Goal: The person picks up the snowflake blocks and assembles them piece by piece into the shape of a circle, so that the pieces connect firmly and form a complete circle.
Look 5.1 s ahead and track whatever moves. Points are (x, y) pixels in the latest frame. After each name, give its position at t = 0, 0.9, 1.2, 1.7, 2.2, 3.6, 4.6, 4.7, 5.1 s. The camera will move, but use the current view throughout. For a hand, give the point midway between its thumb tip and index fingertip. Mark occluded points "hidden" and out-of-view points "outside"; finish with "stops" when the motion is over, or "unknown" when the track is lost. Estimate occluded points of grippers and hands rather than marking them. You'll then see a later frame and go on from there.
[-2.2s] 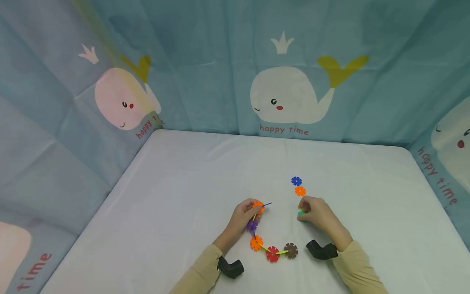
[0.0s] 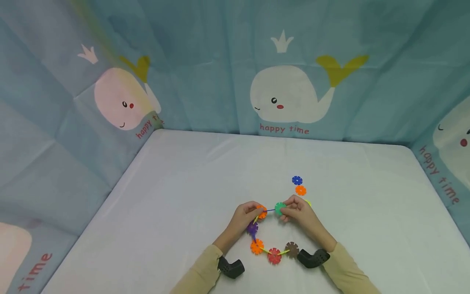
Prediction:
multicolored snowflake block chain: (257, 247) (257, 248) (258, 248) (257, 249) (256, 248) (256, 249) (261, 258) stops
yellow snowflake block: (307, 203) (307, 203) (307, 203) (307, 203) (307, 203) (307, 203) (307, 202) (306, 204) (292, 209)
right hand: (278, 210) (278, 211) (277, 212) (276, 213) (277, 214) (276, 215) (294, 204) (299, 205) (288, 210)

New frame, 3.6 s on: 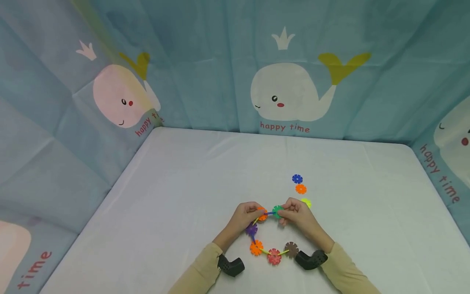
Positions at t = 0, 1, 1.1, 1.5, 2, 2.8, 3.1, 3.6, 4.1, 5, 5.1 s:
multicolored snowflake block chain: (256, 247) (261, 257) (260, 256) (262, 258) (268, 260) (271, 261) (270, 261) (273, 263) (275, 257) stops
blue snowflake block: (270, 213) (266, 213) (266, 214) (265, 214) (264, 214) stops
green snowflake block: (278, 212) (273, 211) (273, 211) (271, 210) (270, 209) stops
yellow snowflake block: (306, 203) (307, 201) (306, 202) (292, 207) (279, 209) (278, 213) (277, 214) (276, 210) (271, 207) (275, 209) (275, 209)
orange snowflake block: (301, 189) (301, 189) (301, 189) (301, 189) (301, 189) (301, 189) (301, 189) (301, 189) (302, 198) (286, 204) (285, 205)
right hand: (277, 214) (294, 202) (300, 203) (289, 208) (278, 213) (278, 218) (277, 220) (277, 209) (296, 202) (284, 203) (285, 204)

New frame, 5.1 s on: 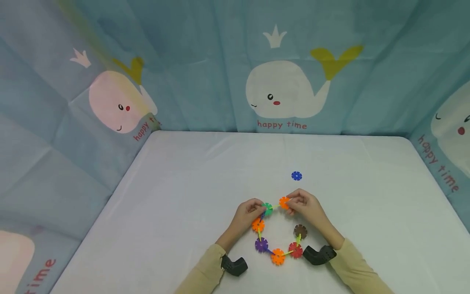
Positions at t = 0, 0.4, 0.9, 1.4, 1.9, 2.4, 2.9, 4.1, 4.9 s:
multicolored snowflake block chain: (278, 257) (279, 258) (279, 258) (284, 259) (297, 257) (292, 258) stops
blue snowflake block: (262, 216) (262, 218) (262, 219) (261, 222) (263, 232) stops
green snowflake block: (267, 209) (268, 210) (267, 212) (265, 215) (261, 223) stops
yellow snowflake block: (275, 207) (276, 209) (274, 211) (270, 208) (265, 215) stops
orange snowflake block: (284, 203) (285, 204) (282, 207) (276, 202) (269, 208) stops
blue snowflake block: (297, 176) (297, 176) (297, 176) (297, 176) (296, 175) (298, 189) (285, 206) (279, 209) (279, 208)
right hand: (284, 202) (285, 204) (282, 208) (276, 206) (288, 190) (293, 194) (283, 207) (279, 213) (277, 211)

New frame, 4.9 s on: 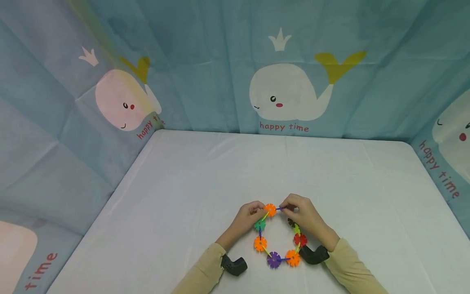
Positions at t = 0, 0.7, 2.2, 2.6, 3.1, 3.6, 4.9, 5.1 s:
multicolored snowflake block chain: (292, 258) (293, 258) (292, 260) (290, 262) (291, 262) (296, 248) stops
right hand: (277, 211) (279, 210) (276, 213) (275, 216) (288, 224) (288, 209) (282, 210) (282, 210)

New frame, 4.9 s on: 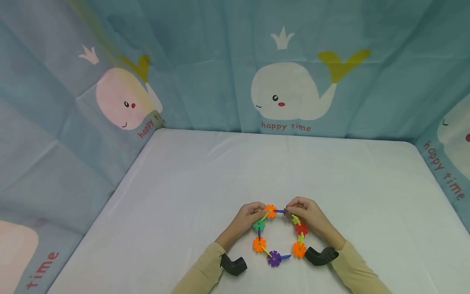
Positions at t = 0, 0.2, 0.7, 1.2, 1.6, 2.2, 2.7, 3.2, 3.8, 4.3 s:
multicolored snowflake block chain: (299, 249) (298, 249) (296, 250) (293, 249) (293, 249) (293, 240) (294, 227) stops
blue snowflake block: (259, 234) (259, 234) (259, 234) (259, 233) (258, 233) (258, 228) (260, 219) (262, 210) (261, 212) hidden
green snowflake block: (259, 225) (259, 225) (258, 223) (258, 223) (258, 223) (257, 218) (262, 203) stops
yellow snowflake block: (264, 217) (265, 217) (264, 216) (263, 215) (263, 215) (261, 210) (266, 201) stops
orange snowflake block: (271, 211) (270, 211) (269, 210) (269, 209) (269, 209) (267, 203) (272, 196) stops
blue snowflake block: (280, 212) (279, 211) (279, 210) (277, 210) (277, 210) (275, 203) (280, 195) stops
left hand: (264, 214) (264, 214) (264, 213) (263, 213) (263, 212) (260, 206) (275, 225) (279, 233) (281, 236) (270, 237)
right hand: (283, 211) (283, 211) (284, 210) (283, 210) (282, 211) (287, 227) (289, 227) stops

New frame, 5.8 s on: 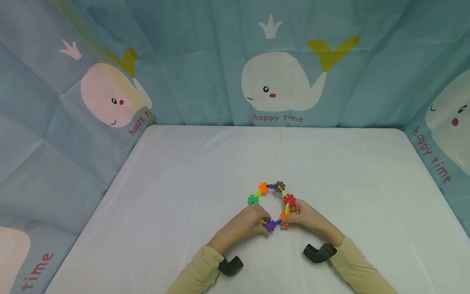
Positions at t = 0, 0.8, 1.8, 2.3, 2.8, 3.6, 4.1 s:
green snowflake block: (253, 200) (253, 200) (253, 200) (252, 198) (252, 190) (253, 193) (254, 195)
left hand: (266, 230) (265, 230) (264, 229) (264, 227) (260, 219) (263, 221) (263, 224)
right hand: (280, 218) (281, 216) (281, 217) (279, 217) (283, 206) (280, 207) (280, 210)

